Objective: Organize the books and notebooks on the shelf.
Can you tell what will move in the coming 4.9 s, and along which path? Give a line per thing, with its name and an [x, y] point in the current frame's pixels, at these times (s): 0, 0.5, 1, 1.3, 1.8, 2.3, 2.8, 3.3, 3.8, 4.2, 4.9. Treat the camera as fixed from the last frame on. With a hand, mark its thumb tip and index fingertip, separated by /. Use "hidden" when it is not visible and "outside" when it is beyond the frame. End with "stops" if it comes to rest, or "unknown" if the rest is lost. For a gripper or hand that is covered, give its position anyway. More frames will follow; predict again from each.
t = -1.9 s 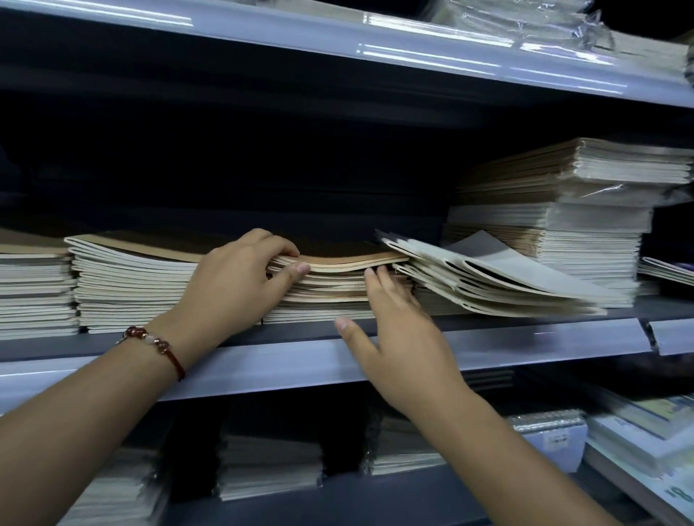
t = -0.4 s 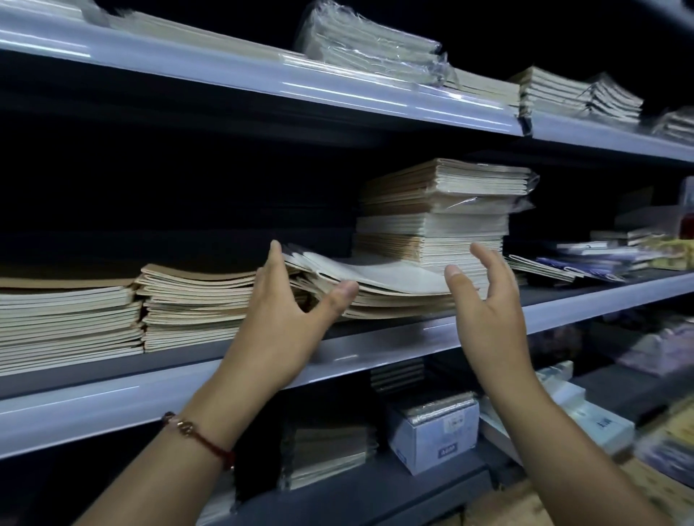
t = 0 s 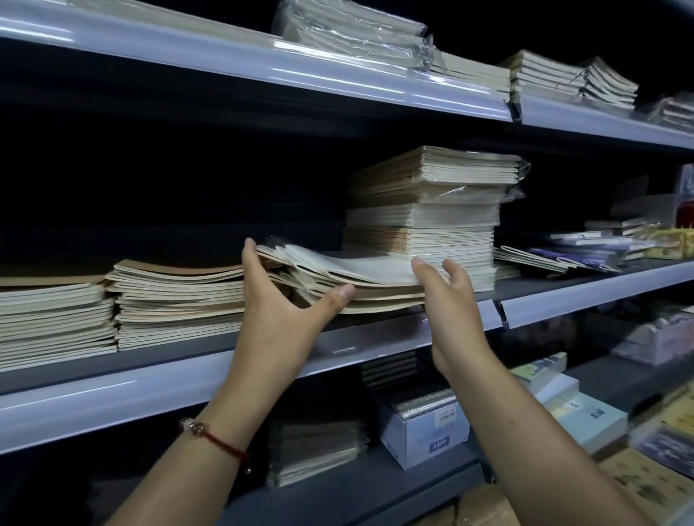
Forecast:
stack of thin white-grey notebooks: [352, 280] [359, 280] [363, 281] [364, 282] [345, 277] [338, 274] [335, 270] [333, 269] [332, 272] [330, 269] [339, 271]
left hand: [351, 287]/[253, 230] [370, 299]/[297, 247] [350, 291]/[287, 230] [345, 299]/[344, 252] [334, 289]/[324, 246] [323, 289]/[306, 224] [317, 281]/[289, 259] [314, 260]/[286, 258] [318, 252]/[290, 277] [304, 197]/[304, 223] [310, 272]/[291, 231]
right hand: [418, 257]/[442, 254] [411, 256]/[430, 250] [415, 265]/[427, 248] [375, 324]/[389, 256] [347, 313]/[358, 249] [374, 285]/[376, 246] [381, 275]/[377, 255] [372, 271]/[371, 255] [369, 262]/[364, 259] [364, 263]/[362, 257] [385, 282]/[386, 258]

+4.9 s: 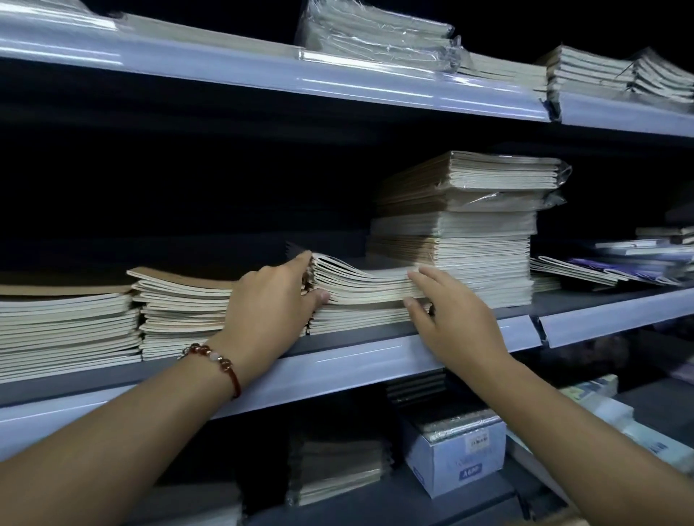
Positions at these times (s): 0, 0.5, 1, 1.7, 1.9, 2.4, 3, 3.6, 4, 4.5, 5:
stack of thin white-grey notebooks: [361, 282] [368, 281] [366, 282] [406, 275] [407, 279] [373, 280] [366, 273] stops
stack of brown kraft-cover notebooks: [184, 309] [184, 309] [184, 309] [184, 309] [184, 309] [184, 309] [188, 309] [191, 314] [202, 313] [213, 312] [233, 301]
left hand: [330, 283]/[312, 241] [345, 292]/[324, 235] [340, 292]/[317, 254] [408, 283]/[387, 269] [405, 289]/[390, 266] [338, 294]/[338, 259] [182, 278]/[117, 253] [176, 303]/[168, 273] [165, 300]/[163, 268] [165, 311]/[162, 265] [162, 354]/[188, 281]
right hand: [410, 295]/[411, 269] [420, 303]/[424, 275] [420, 313]/[429, 298] [399, 301]/[417, 306] [402, 307]/[416, 310] [385, 312]/[377, 299] [246, 308]/[246, 256] [253, 298]/[247, 270] [274, 313]/[269, 288] [281, 323]/[282, 289] [379, 321]/[392, 343]

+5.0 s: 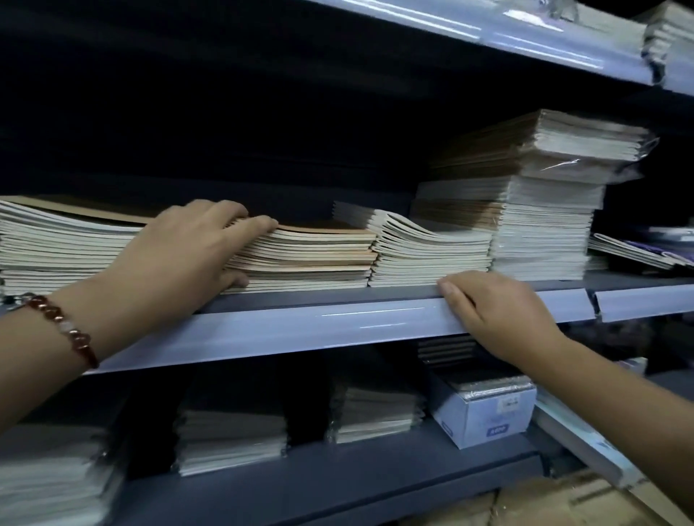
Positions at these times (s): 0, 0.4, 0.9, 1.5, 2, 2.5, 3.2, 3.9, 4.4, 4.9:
left hand: [236, 291]/[263, 223] [291, 246]/[286, 217] [618, 216]/[569, 188] [691, 244]/[630, 223] outside/[688, 214] [666, 230]/[649, 241] outside outside/[674, 222] outside/[678, 217] outside/[675, 232]
right hand: [448, 278]/[454, 302] [477, 288]/[468, 272] outside outside outside outside outside outside outside outside

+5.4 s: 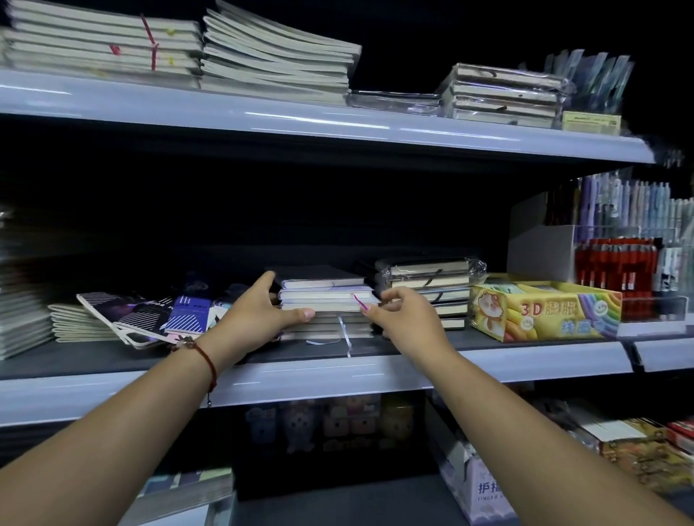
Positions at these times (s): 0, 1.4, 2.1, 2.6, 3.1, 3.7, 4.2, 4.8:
left hand: [317, 312]/[298, 286] [296, 286]/[294, 282] [296, 297]/[298, 292] [310, 305]/[290, 288] [294, 284]/[284, 319] [308, 306]/[295, 299] [314, 313]/[305, 312] [307, 327]/[293, 314]
right hand: [362, 302]/[379, 295] [341, 301]/[365, 276] [359, 304]/[371, 298] [354, 309]/[373, 280] [354, 293]/[371, 283] [351, 299]/[369, 289] [361, 300]/[371, 299] [359, 322]/[366, 344]

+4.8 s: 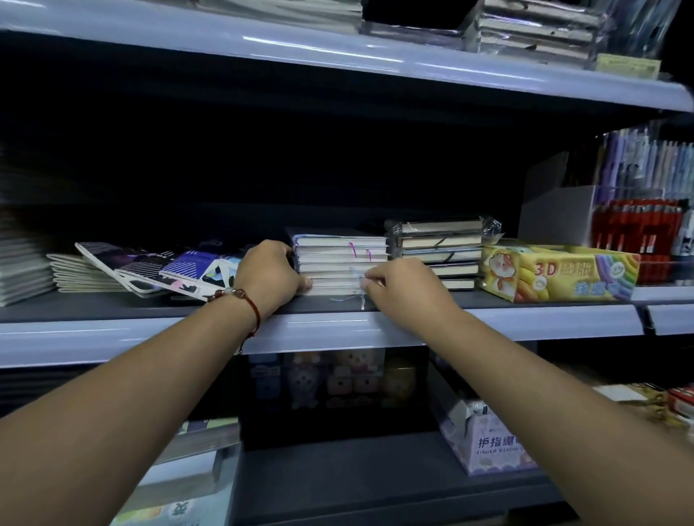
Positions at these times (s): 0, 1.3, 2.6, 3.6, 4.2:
purple and black patterned notebooks: [168, 270] [192, 274] [185, 270] [222, 261] [222, 269]
left hand: [313, 283]/[299, 270] [163, 285]/[137, 262] [163, 281]/[117, 246] [176, 264]/[159, 242] [201, 296]/[180, 279]
right hand: [366, 278]/[373, 301] [215, 308]/[240, 280] [219, 282]/[229, 277] [243, 276]/[254, 245] [237, 272]/[262, 271]

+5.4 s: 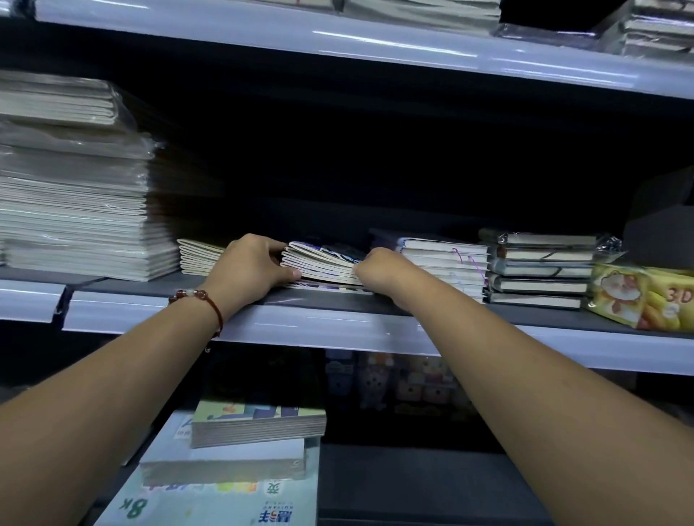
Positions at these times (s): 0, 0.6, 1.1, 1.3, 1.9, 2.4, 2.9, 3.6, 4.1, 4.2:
left hand: [304, 272]/[284, 243] [310, 285]/[284, 269] [309, 276]/[276, 268] [311, 277]/[279, 269] [301, 288]/[278, 249] [312, 279]/[285, 277] [307, 251]/[277, 274] [314, 233]/[299, 216] [522, 271]/[512, 222] [524, 273]/[504, 230]
right hand: [363, 269]/[360, 274] [365, 261]/[362, 272] [363, 287]/[364, 261] [366, 286]/[365, 259] [354, 292]/[364, 259] [354, 286]/[369, 269] [356, 258]/[370, 265] [375, 261]/[381, 270] [559, 302]/[561, 287] [561, 300]/[566, 293]

